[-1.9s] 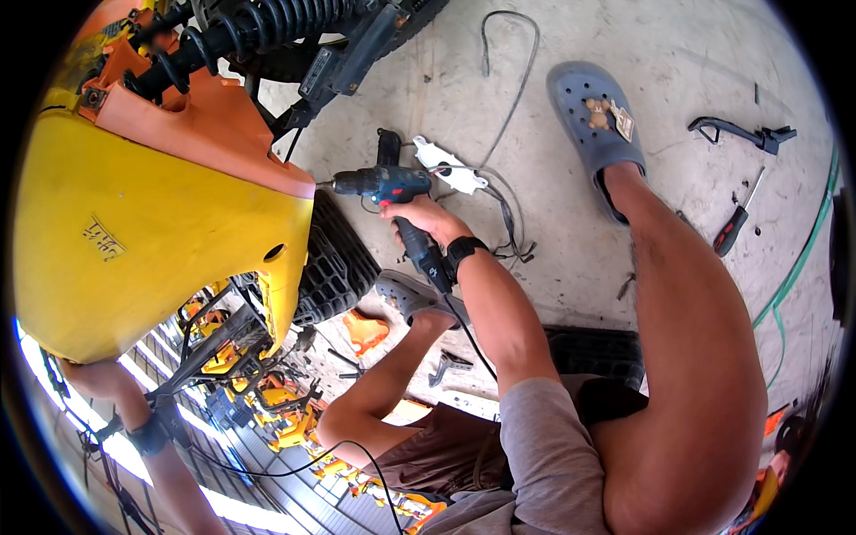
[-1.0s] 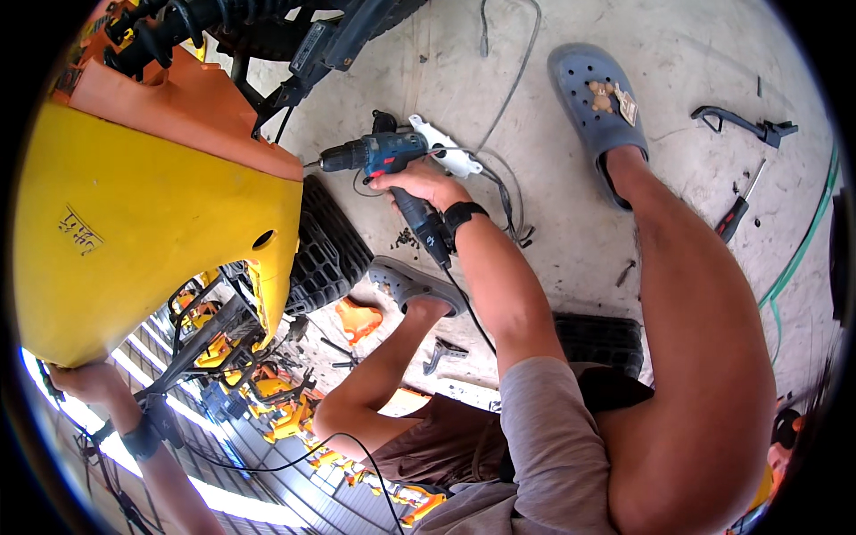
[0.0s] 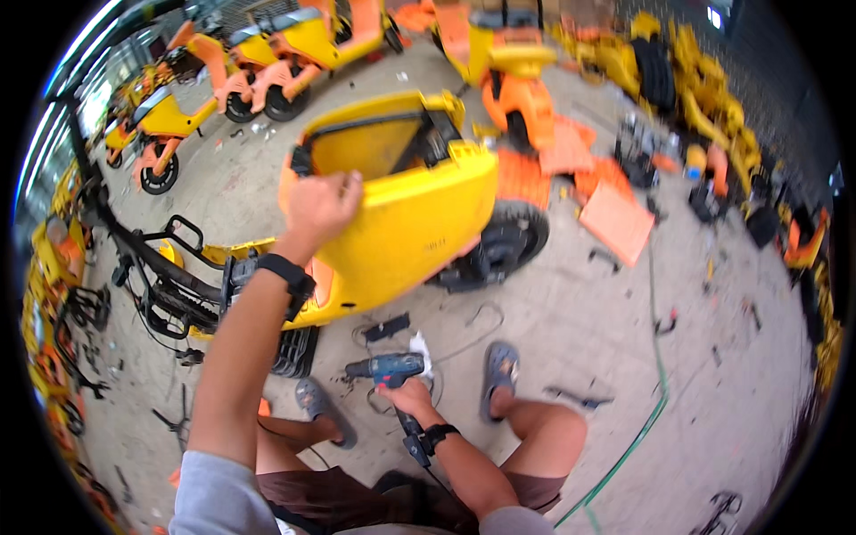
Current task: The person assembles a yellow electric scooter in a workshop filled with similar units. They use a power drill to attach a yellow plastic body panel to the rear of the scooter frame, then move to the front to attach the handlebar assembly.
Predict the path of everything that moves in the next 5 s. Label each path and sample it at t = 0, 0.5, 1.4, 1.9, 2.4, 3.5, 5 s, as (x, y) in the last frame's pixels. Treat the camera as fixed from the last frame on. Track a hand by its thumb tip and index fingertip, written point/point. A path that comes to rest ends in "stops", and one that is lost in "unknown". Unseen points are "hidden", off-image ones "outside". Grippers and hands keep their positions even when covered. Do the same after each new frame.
blue and black cordless drill: (392, 369) (394, 356) (391, 355) (380, 355) (387, 353) (381, 362) (382, 413)
left hand: (357, 177)/(341, 194) (370, 179)/(352, 198) (244, 352)/(256, 343) unknown
right hand: (380, 390)/(396, 388) (402, 380)/(426, 366) (402, 381)/(421, 358) (394, 380)/(413, 355) (400, 379)/(421, 355) (394, 389)/(411, 362) (409, 420)/(403, 404)

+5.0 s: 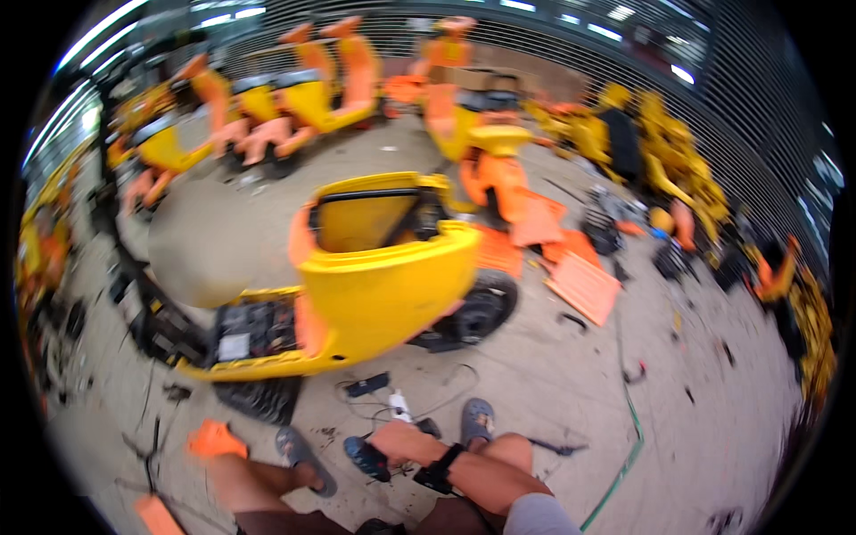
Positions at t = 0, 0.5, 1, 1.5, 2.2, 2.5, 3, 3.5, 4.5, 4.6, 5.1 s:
blue and black cordless drill: (368, 456) (384, 456) hidden hidden hidden hidden hidden hidden (398, 486) stops
handful of small screws: hidden hidden hidden hidden hidden hidden outside outside (317, 436) (325, 437) (325, 437)
right hand: (394, 464)/(388, 449) (399, 472)/(395, 445) (347, 484)/(346, 465) (373, 496)/(377, 478) (423, 516)/(432, 498) (415, 507)/(424, 495) (419, 507)/(428, 497) (421, 506)/(429, 496) (406, 501)/(412, 496) stops

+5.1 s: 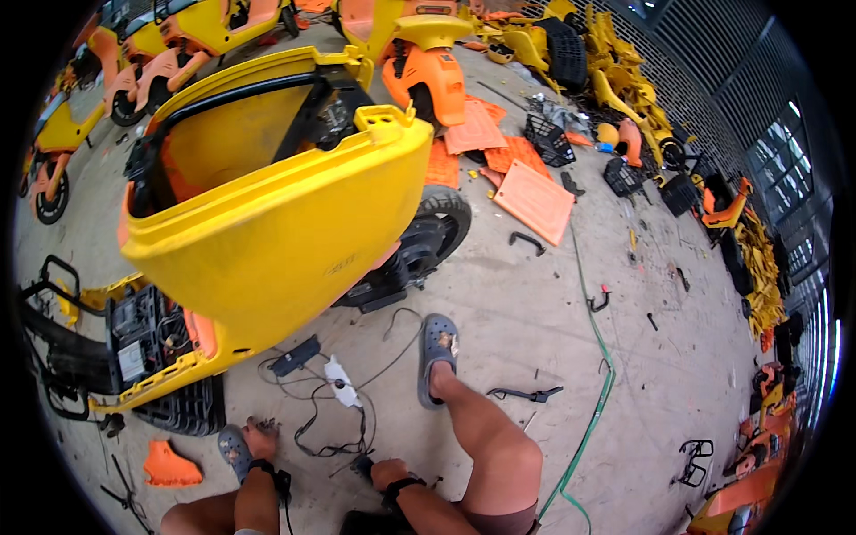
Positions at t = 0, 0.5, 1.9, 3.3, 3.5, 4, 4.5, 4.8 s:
blue and black cordless drill: (365, 468) (370, 469) (355, 387) (322, 411) (320, 416) (328, 424) (326, 421) (332, 417)
left hand: (274, 431)/(252, 419) (269, 429)/(262, 422) (232, 429)/(231, 408) (234, 405)/(240, 403) (239, 413)/(238, 418) (257, 444)/(254, 439) (225, 432)/(221, 425) (233, 429)/(233, 430)
right hand: (380, 480)/(382, 476) (380, 483)/(385, 477) (372, 441)/(380, 419) (336, 431)/(340, 415) (339, 445)/(340, 425) (350, 449)/(348, 432) (343, 446)/(346, 426) (349, 446)/(355, 425)

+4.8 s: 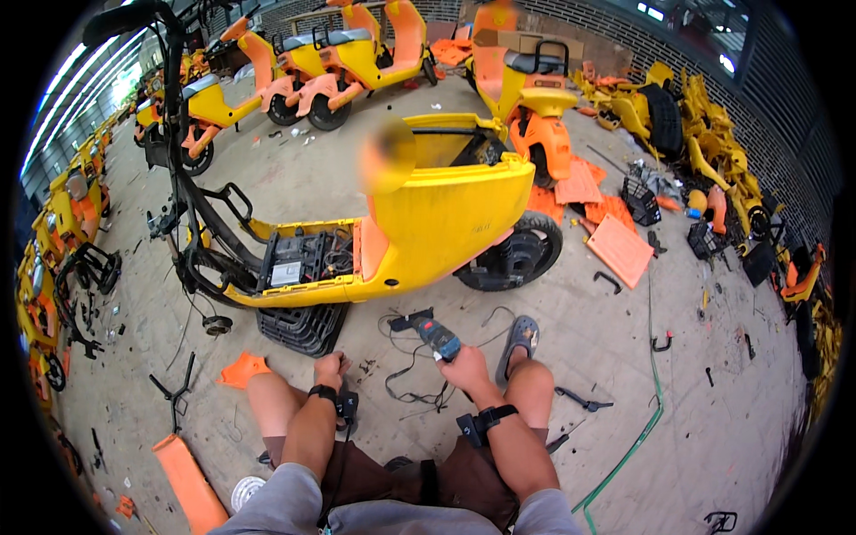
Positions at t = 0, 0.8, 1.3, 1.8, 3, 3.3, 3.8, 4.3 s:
blue and black cordless drill: (439, 338) (434, 363) (470, 356) (705, 247) (649, 77) (632, 69) (599, 48) (501, 19)
handful of small screws: hidden (347, 343) (452, 277) (638, 146) (604, 46) (598, 44) (575, 40) (481, 17)
left hand: (341, 353)/(340, 354) (339, 337)/(345, 336) (397, 387)/(399, 389) (626, 127)/(628, 146) (597, 40)/(597, 46) (591, 39)/(590, 46) (572, 36)/(568, 41) (477, 15)/(473, 19)
right hand: (443, 361)/(450, 352) (437, 380)/(440, 352) (467, 378)/(471, 372) (718, 269)/(702, 261) (660, 87)/(655, 84) (644, 77)/(640, 76) (614, 56)/(607, 55) (520, 23)/(516, 25)

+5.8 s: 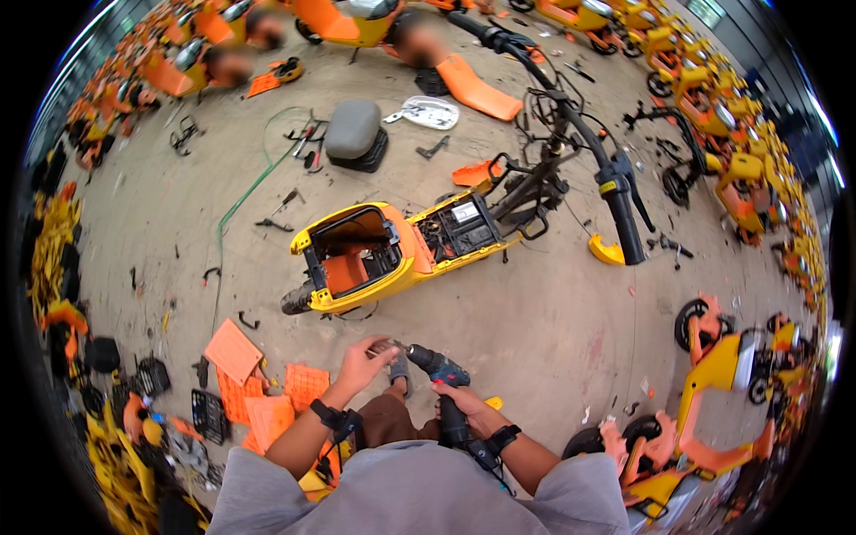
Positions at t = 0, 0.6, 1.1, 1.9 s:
blue and black cordless drill: (443, 370) (447, 358) (435, 342) (443, 333)
left hand: (395, 351)/(390, 343) (378, 294)/(361, 286) (384, 283)/(362, 282) (387, 282)/(364, 285)
right hand: (434, 386)/(438, 395) (435, 360)/(439, 366) (421, 347)/(423, 351) (429, 340)/(431, 342)

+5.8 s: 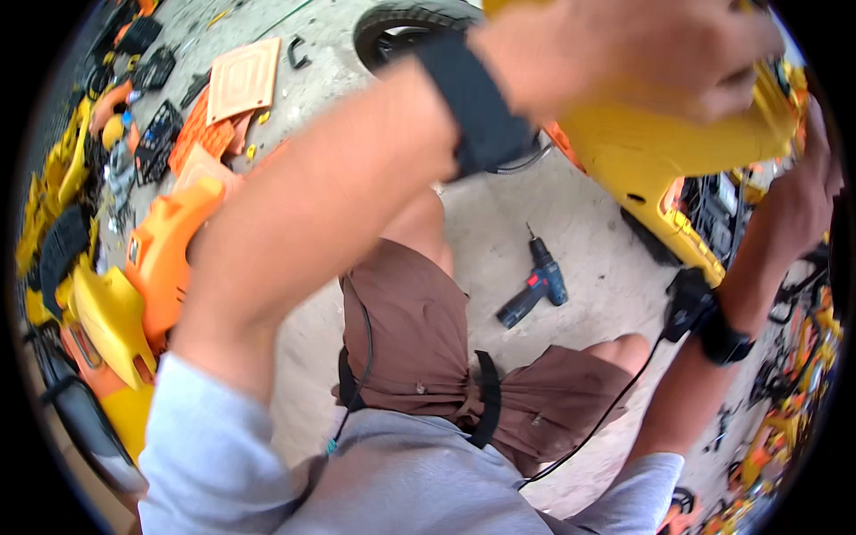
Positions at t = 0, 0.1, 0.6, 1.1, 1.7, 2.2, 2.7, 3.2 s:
orange plastic inner fender panel: (564, 144) (571, 123) (586, 71) (596, 71) (561, 85) (517, 97) (514, 84) (517, 78)
right hand: (770, 105)/(777, 77) (749, 50)/(742, 27) (772, 43)/(783, 61) unknown

